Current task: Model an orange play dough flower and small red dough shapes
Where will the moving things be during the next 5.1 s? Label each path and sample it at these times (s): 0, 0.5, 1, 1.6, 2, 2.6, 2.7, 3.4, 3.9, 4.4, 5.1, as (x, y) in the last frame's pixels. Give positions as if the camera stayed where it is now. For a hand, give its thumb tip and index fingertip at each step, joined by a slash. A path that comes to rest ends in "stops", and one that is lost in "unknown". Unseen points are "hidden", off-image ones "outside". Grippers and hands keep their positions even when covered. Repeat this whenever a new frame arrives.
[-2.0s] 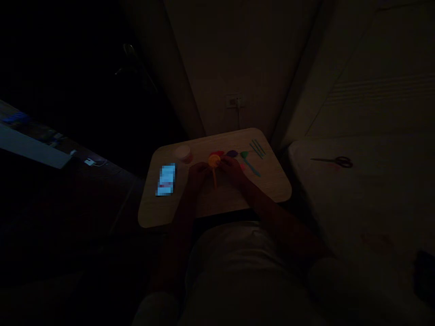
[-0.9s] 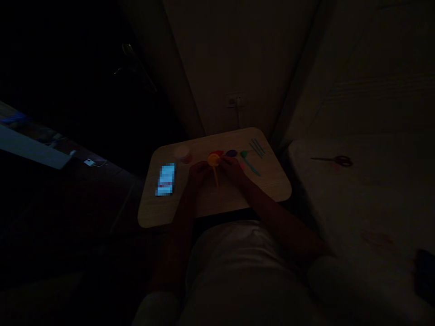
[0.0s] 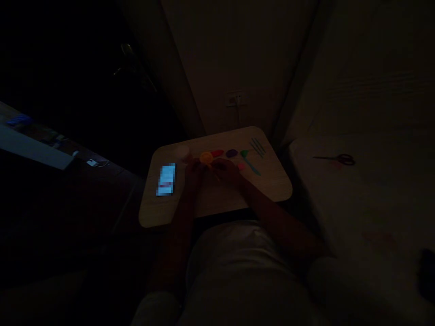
orange play dough flower with trailing strip: (207, 159) (203, 163) (203, 166) (207, 168) (206, 168) (206, 167) (206, 166) (203, 164) (203, 165) (199, 164) (200, 161)

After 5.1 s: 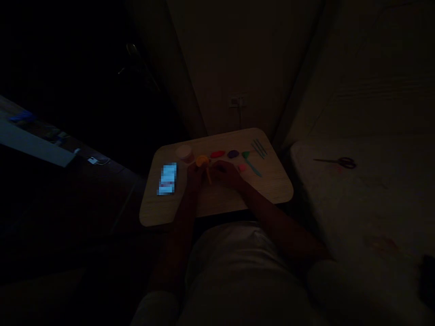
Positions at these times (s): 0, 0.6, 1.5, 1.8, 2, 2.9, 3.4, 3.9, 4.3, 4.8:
orange play dough flower with trailing strip: (202, 161) (215, 159) (220, 156) (216, 162) (215, 163) (212, 164) (212, 167) (212, 172) stops
right hand: (211, 170)/(212, 170) (218, 160)/(219, 161) (222, 159)/(222, 157) (220, 160)/(217, 160) (218, 161)/(215, 161) (215, 164)/(213, 163) (214, 166)/(215, 164) (214, 167)/(215, 166) stops

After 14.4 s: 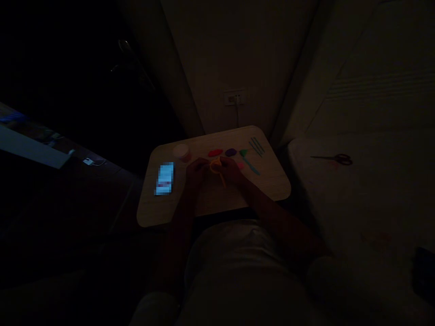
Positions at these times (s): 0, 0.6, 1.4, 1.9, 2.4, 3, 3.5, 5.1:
right hand: (211, 165)/(214, 166) (213, 161)/(216, 166) (214, 161)/(218, 162) (217, 158)/(218, 159) (216, 160)/(214, 160) (212, 167)/(213, 157) (213, 164)/(213, 157) (211, 168)/(212, 162)

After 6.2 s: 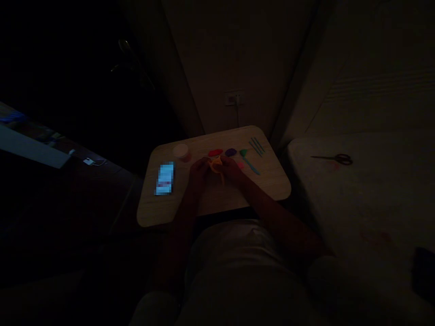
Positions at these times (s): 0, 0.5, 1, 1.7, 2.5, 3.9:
right hand: (212, 166)/(213, 164) (214, 164)/(215, 160) (216, 161)/(217, 156) (214, 162)/(216, 162) (214, 162)/(215, 159) (219, 157)/(218, 155)

